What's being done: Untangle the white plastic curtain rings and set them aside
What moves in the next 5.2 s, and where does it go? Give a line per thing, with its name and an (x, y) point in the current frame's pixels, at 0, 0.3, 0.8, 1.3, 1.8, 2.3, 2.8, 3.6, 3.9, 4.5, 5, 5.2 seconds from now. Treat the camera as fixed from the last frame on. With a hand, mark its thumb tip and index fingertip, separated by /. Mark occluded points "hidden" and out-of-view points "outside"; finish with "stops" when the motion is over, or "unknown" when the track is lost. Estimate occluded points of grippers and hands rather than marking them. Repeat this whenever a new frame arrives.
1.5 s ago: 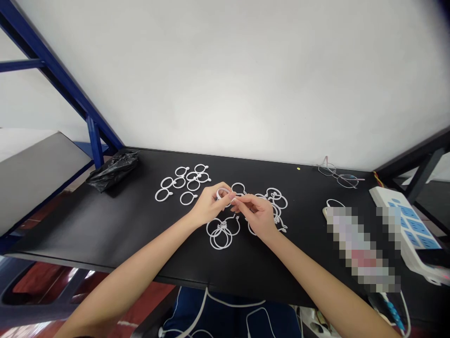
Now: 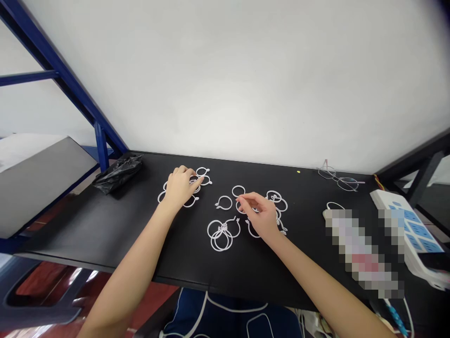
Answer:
white plastic curtain ring: (225, 203) (225, 203) (224, 203) (225, 191) (229, 195) (228, 198) (228, 199) (225, 195) (205, 183) (196, 181) hidden hidden
white plastic curtain ring: (238, 191) (238, 191) (238, 191) (238, 191) (238, 191) (238, 191) (238, 191) (238, 191) (238, 191) (238, 191) (236, 194) (234, 204)
left hand: (202, 178)/(195, 177) (224, 193)/(221, 189) (231, 211)/(229, 200) (230, 193)/(233, 183) (228, 184)/(228, 188) (235, 195)/(237, 201) (232, 198)/(232, 205) (234, 190)/(233, 203) (208, 178)/(213, 179) (198, 179)/(212, 176) (236, 192)/(238, 190) (239, 196)/(242, 206)
right hand: (240, 199)/(239, 201) (241, 198)/(240, 200) (242, 199)/(240, 200) (241, 199)/(239, 201) (235, 205)/(234, 201) (237, 203)/(235, 201) (236, 204)/(236, 213) (243, 197)/(240, 202) (234, 206)/(233, 201) (236, 204)/(230, 199) (240, 202)/(233, 203) (240, 204)/(233, 205)

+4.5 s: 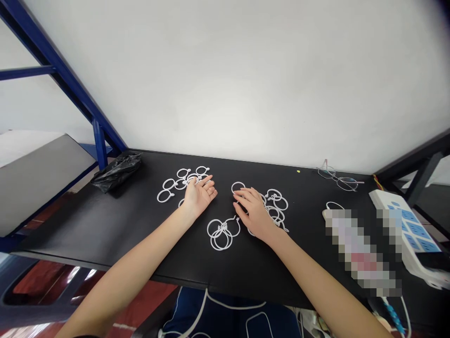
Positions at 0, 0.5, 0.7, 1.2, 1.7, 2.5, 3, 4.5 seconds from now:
white plastic curtain ring: (238, 188) (236, 193) (234, 203) (232, 198) (231, 199) (231, 202) (209, 177) (196, 181)
tangled bunch of white curtain rings: (222, 235) (222, 235) (222, 235) (222, 235) (222, 235) (222, 235) (222, 235) (218, 244)
left hand: (198, 177)/(212, 175) (236, 191)/(238, 189) (240, 195)/(242, 205) (235, 191)/(238, 202) (234, 193)/(239, 199) (230, 188)/(232, 210) (219, 174)/(221, 181) (207, 175)/(212, 178)
right hand: (236, 203)/(230, 198) (241, 202)/(233, 202) (240, 203)/(233, 205) (243, 200)/(236, 194) (241, 200)/(238, 202) (238, 200)/(237, 202) (247, 194)/(244, 199) (205, 269)/(204, 237)

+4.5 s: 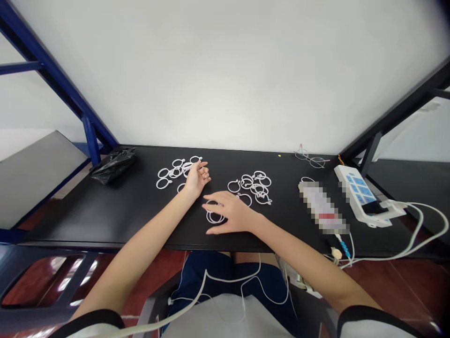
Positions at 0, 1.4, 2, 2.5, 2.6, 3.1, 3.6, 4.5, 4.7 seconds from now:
tangled bunch of white curtain rings: (216, 212) (232, 182) (229, 177) (226, 172) stops
white plastic curtain ring: hidden (262, 187) (259, 176) (257, 177) (256, 178) (254, 168) (241, 175) (252, 165) (250, 170)
left hand: (201, 161)/(206, 163) (237, 196)/(239, 182) (237, 194)/(240, 181) (233, 192)/(237, 173) (228, 192)/(237, 174) (225, 188)/(235, 179) (238, 185)/(231, 179) (241, 195)/(241, 185) (240, 193)/(241, 182)
right hand: (208, 232)/(204, 209) (267, 186)/(269, 185) (259, 175)/(263, 177) (258, 176)/(255, 175) (257, 177)/(255, 175) (259, 166)/(261, 169) (244, 175)/(244, 180) (259, 163)/(256, 169) (254, 165)/(250, 176)

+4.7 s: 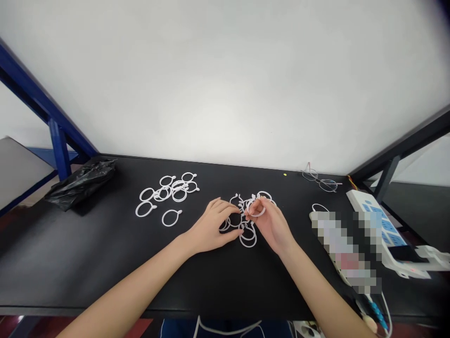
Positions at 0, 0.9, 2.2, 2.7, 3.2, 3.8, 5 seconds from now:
white plastic curtain ring: (257, 208) (234, 213) (191, 201) (191, 204) stops
white plastic curtain ring: hidden hidden (247, 230) (252, 219) (241, 235) (235, 217) (230, 222)
left hand: (241, 231)/(242, 214) (233, 217)/(246, 211) (200, 198)/(187, 205) (221, 202)/(211, 198) (246, 240)/(244, 224) (235, 223)/(244, 208) (226, 216)/(237, 212)
right hand: (261, 196)/(254, 210) (233, 221)/(232, 213) (250, 224)/(248, 219) (253, 212)/(253, 210) (244, 222)/(247, 225) (245, 212)/(243, 206) (233, 224)/(233, 226)

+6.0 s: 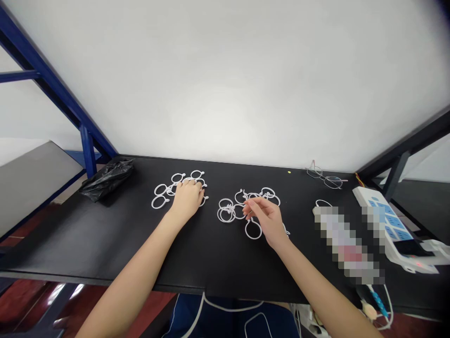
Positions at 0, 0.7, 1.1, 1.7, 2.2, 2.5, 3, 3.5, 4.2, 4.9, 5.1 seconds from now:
left hand: (203, 189)/(200, 193) (221, 203)/(229, 203) (226, 209)/(229, 211) (230, 205)/(229, 207) (237, 208)/(234, 198) (238, 211)/(238, 198) (241, 214)/(234, 206) (240, 215)/(235, 206) (240, 213)/(235, 207) (238, 211)/(237, 208) (237, 208)/(236, 207)
right hand: (249, 201)/(245, 205) (249, 200)/(245, 204) (248, 200)/(244, 205) (249, 200)/(245, 204) (243, 207)/(241, 204) stops

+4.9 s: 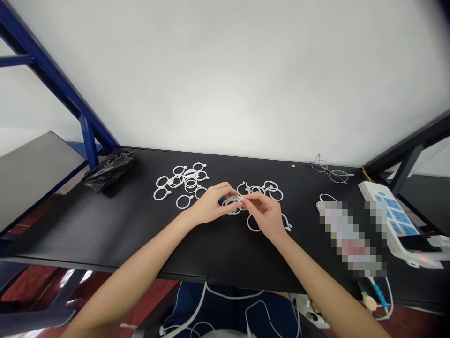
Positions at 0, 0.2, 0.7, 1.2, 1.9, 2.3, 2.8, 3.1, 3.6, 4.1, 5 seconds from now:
white plastic curtain ring: (234, 200) (234, 199) (215, 187) (206, 186) stops
left hand: (241, 203)/(239, 201) (240, 201)/(239, 200) (219, 187)/(220, 183) (212, 185)/(210, 183) (212, 183)/(211, 181) (222, 184)/(224, 185) (226, 188)/(229, 190) (243, 209)/(243, 194) (250, 218)/(249, 207) (237, 194)/(230, 209) (241, 203)/(225, 213)
right hand: (244, 201)/(242, 200) (245, 199)/(243, 199) (246, 201)/(241, 198) (243, 204)/(239, 202) (244, 201)/(237, 199) (246, 199)/(239, 200) (253, 196)/(248, 197) (255, 194)/(252, 194) (251, 197)/(250, 197) (255, 195)/(253, 194) (256, 195)/(254, 194)

